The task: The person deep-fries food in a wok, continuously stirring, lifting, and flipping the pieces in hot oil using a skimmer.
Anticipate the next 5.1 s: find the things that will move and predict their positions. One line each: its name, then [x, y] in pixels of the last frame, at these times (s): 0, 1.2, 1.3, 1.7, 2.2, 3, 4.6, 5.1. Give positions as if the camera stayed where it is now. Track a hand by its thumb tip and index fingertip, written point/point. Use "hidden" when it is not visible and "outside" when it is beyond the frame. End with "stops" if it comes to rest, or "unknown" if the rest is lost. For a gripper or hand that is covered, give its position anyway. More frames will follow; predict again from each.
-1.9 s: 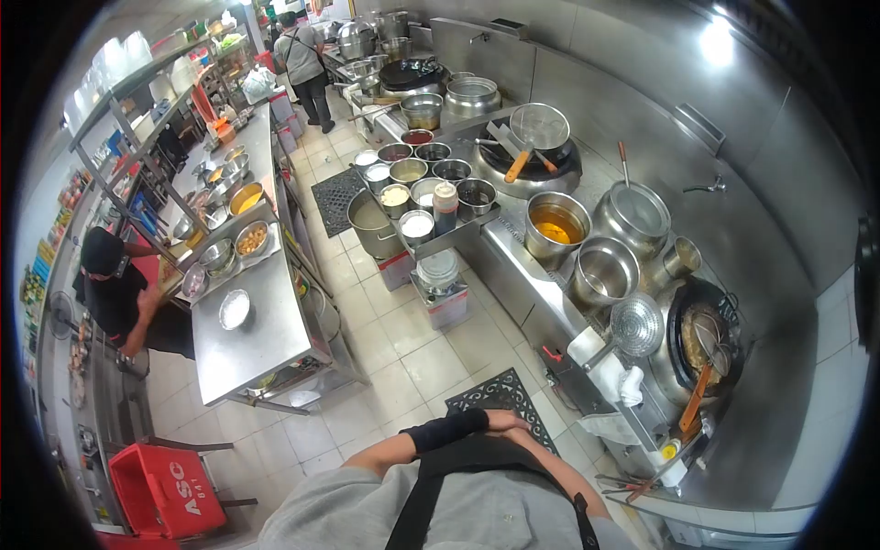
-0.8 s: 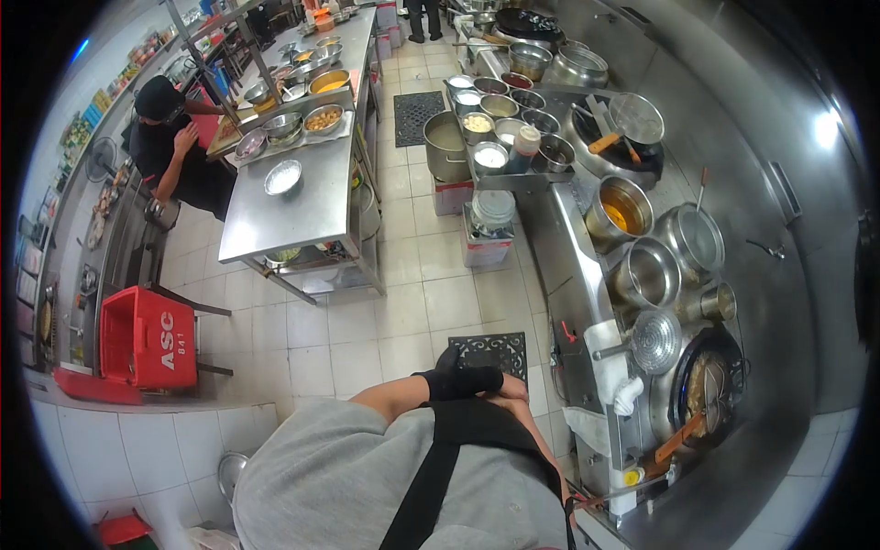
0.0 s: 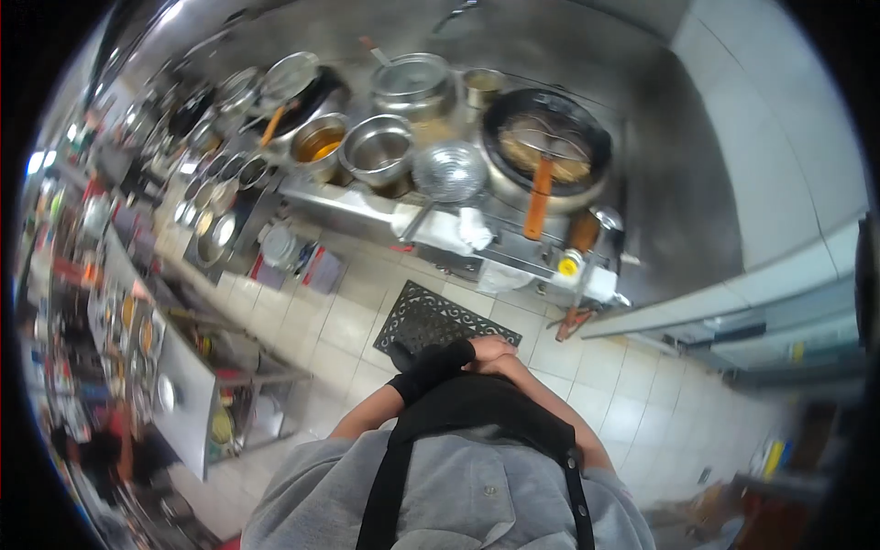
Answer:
perforated steel skimmer: [448, 172] [448, 172] [448, 172] [449, 172] [450, 104] [405, 72] [448, 183] [448, 183]
left hand: [515, 351]/[510, 357] [430, 373]/[433, 377] [415, 369]/[418, 374] [337, 369]/[342, 376] [316, 401]/[316, 400] [284, 311]/[290, 313] [280, 332]/[284, 339] [287, 370]/[290, 375]
right hand: [470, 373]/[468, 353] [391, 389]/[397, 391] [368, 373]/[374, 379] [401, 217]/[399, 226] [394, 149]/[394, 161] [368, 80]/[368, 81] [378, 278]/[380, 279] [392, 249]/[397, 251]

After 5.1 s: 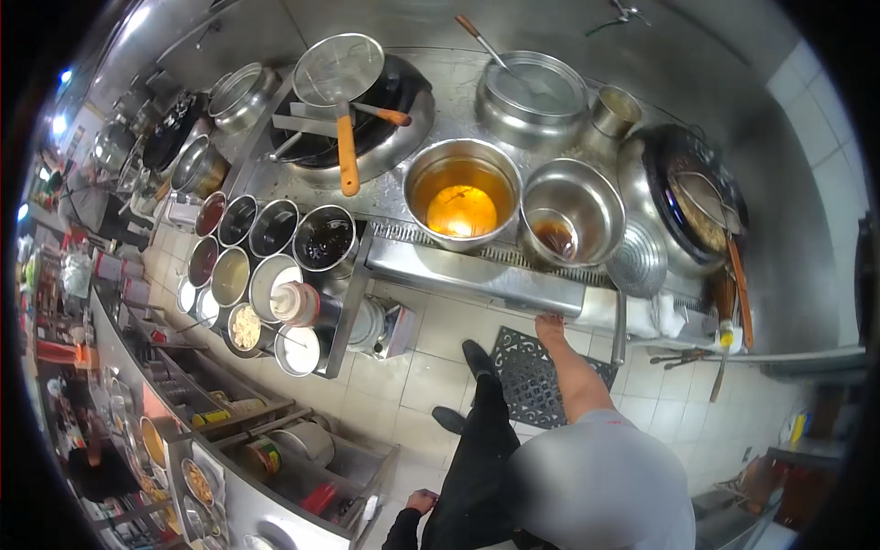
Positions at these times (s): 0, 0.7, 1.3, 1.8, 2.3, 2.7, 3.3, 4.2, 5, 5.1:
long steel ladle: [727, 346] [727, 346] [727, 346] [727, 346] [727, 346] [748, 325] [830, 230] [757, 291] [820, 381] [816, 380]
left hand: [434, 495]/[437, 497] [449, 461]/[455, 463] [440, 471]/[446, 473] [457, 446]/[461, 448] [505, 452]/[508, 455] [542, 440]/[543, 439] [483, 444]/[477, 445] [462, 451]/[463, 451] [555, 451]/[547, 450] [555, 450]/[548, 448]
right hand: [538, 323]/[539, 323] [533, 323]/[537, 317] [533, 322]/[532, 316] [552, 455]/[553, 458] [668, 437]/[686, 431] [717, 381]/[716, 379] [797, 305]/[795, 314] [668, 423]/[669, 401] [762, 421]/[761, 424] [759, 418]/[759, 421]

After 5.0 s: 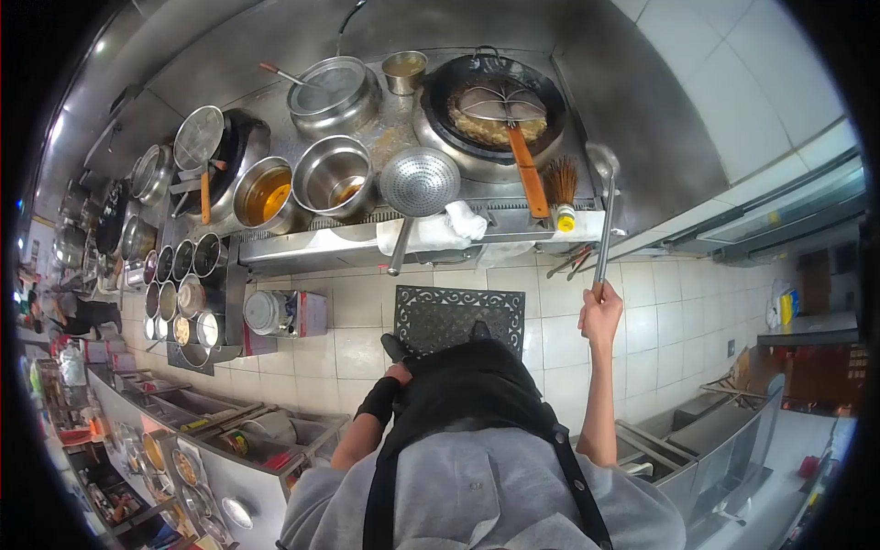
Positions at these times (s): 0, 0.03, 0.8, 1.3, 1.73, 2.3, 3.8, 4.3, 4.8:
long steel ladle: [608, 209] [609, 213] [582, 165] stops
wire mesh skimmer with wooden handle: [505, 111] [505, 111] [505, 111] [506, 79] [467, 101] [514, 87] [505, 67] [488, 77] [497, 91]
left hand: [408, 370]/[405, 372] [410, 370]/[408, 370] [428, 371]/[431, 371] [424, 378]/[428, 376] [419, 361]/[420, 360] [392, 361]/[392, 359] [421, 363]/[421, 361] [424, 360]/[424, 359] [422, 356]/[423, 355]
right hand: [589, 292]/[589, 296] [591, 290]/[592, 293] [523, 204]/[548, 188] [579, 197]/[570, 190] [578, 199]/[572, 195] [556, 203]/[552, 194] [573, 184]/[573, 177] [587, 189]/[583, 180] [581, 193]/[574, 185]

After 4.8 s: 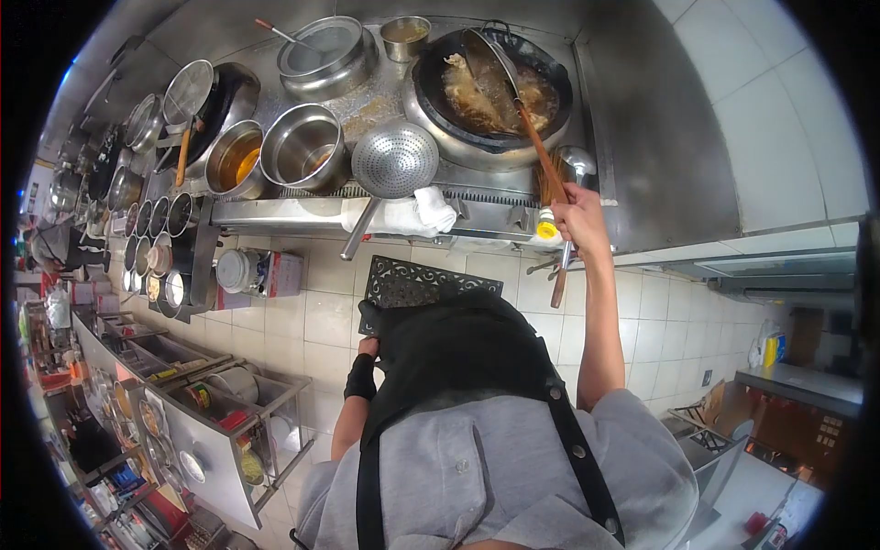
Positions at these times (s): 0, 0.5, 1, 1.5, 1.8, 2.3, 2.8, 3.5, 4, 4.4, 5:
wire mesh skimmer with wooden handle: [494, 71] [570, 69] [537, 75] [503, 59] [522, 50] [568, 72] [517, 63] [541, 47] [513, 56] [493, 70] [513, 60]
right hand: [557, 209]/[551, 198] [568, 194]/[568, 181] [545, 177]/[544, 169] [567, 201]/[562, 185] [572, 196]/[570, 183] [576, 181]/[576, 174] [553, 166]/[547, 156] [579, 171]/[578, 160] [563, 213]/[562, 202] [534, 202]/[534, 195] [547, 201]/[548, 193]

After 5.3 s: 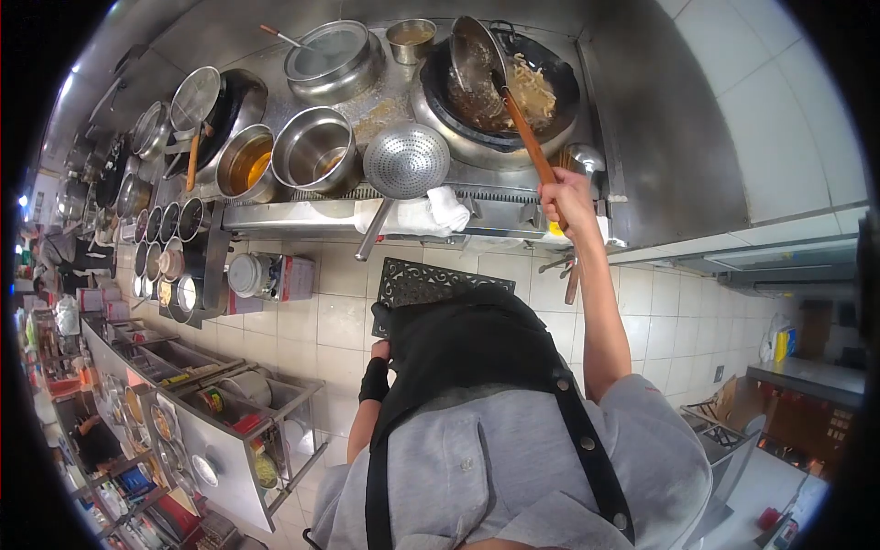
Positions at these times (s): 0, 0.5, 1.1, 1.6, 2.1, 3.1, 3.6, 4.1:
wire mesh skimmer with wooden handle: [481, 60] [503, 66] [501, 83] [421, 38] [376, 31] [554, 69] [516, 70] [513, 55]
left hand: [390, 342]/[390, 341] [391, 346]/[392, 345] [387, 343]/[387, 341] [370, 348]/[368, 347] [356, 353]/[357, 353] [375, 341]/[376, 337] [386, 346]/[386, 343] [390, 344]/[391, 340]
right hand: [545, 194]/[541, 185] [573, 193]/[567, 182] [566, 200]/[549, 181] [480, 168]/[476, 157] [440, 172]/[443, 145] [552, 174]/[553, 169] [563, 174]/[555, 161] [577, 200]/[574, 190]

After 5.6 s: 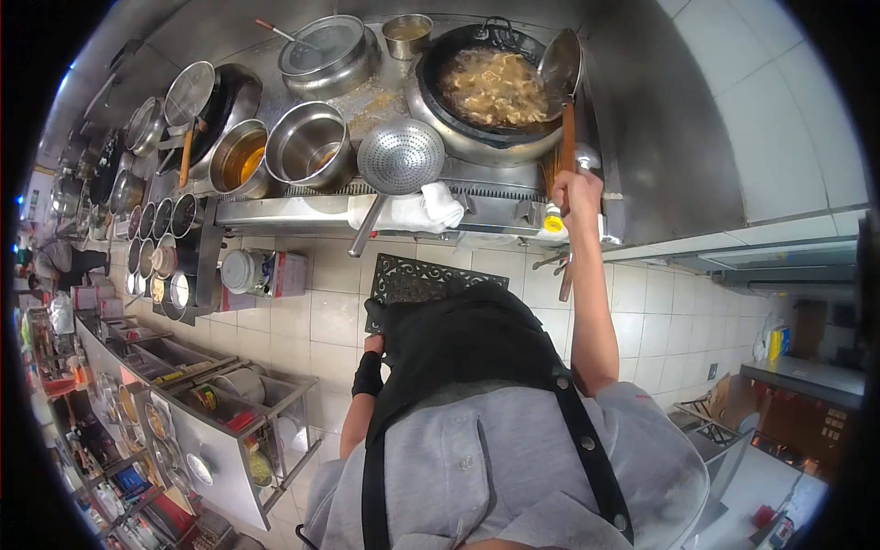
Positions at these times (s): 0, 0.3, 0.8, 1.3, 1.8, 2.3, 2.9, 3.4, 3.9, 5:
wire mesh skimmer with wooden handle: [560, 71] [535, 72] [525, 81] [542, 67] [522, 48] [500, 67] [565, 63] [520, 64] [504, 48] [336, 33]
left hand: [383, 338]/[382, 339] [381, 340]/[381, 341] [384, 340]/[384, 336] [384, 339]/[385, 336] [384, 342]/[385, 338] [383, 341]/[382, 339] [383, 342]/[383, 342] [384, 341]/[385, 339] [386, 343]/[386, 340] [327, 388]/[337, 371]
right hand: [561, 180]/[560, 173] [548, 170]/[547, 164] [580, 192]/[561, 175] [584, 183]/[583, 173] [560, 185]/[559, 168] [574, 203]/[572, 192] [574, 179]/[573, 170] [563, 162]/[557, 156] [574, 192]/[568, 179] [395, 100]/[398, 91]

